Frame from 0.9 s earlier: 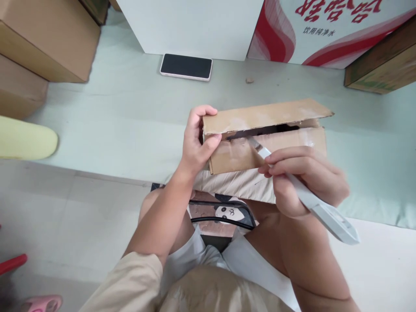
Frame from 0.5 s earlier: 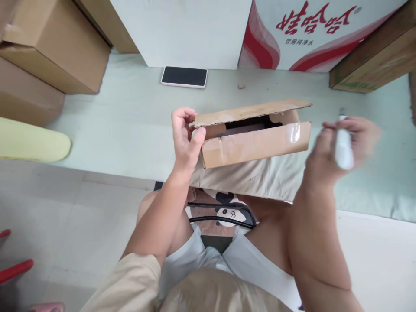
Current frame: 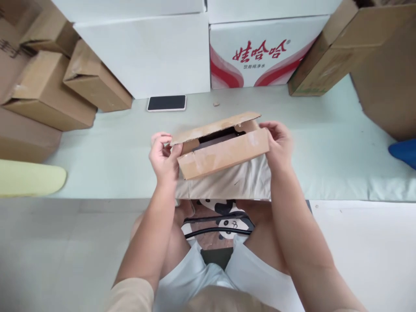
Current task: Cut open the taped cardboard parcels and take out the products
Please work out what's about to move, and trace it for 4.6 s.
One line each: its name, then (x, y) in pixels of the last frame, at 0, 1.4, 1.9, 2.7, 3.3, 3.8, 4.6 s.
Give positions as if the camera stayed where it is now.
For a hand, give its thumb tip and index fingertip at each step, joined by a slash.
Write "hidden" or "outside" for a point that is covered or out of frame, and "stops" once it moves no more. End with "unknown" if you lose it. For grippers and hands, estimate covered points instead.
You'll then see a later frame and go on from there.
brown cardboard parcel box: (221, 147) (248, 162) (228, 158) (224, 160) (223, 160) (293, 107) (300, 106)
teal and white product box: hidden (235, 162) (218, 159) (195, 155) (208, 141) (164, 167) (226, 259)
left hand: (184, 141)/(173, 144) (226, 159)/(233, 160) unknown
right hand: (261, 130)/(258, 127) (289, 172)/(259, 150) (240, 189)/(250, 139) (234, 193)/(249, 145) (219, 187)/(240, 151) (261, 143)/(310, 115) (252, 249)/(208, 246)

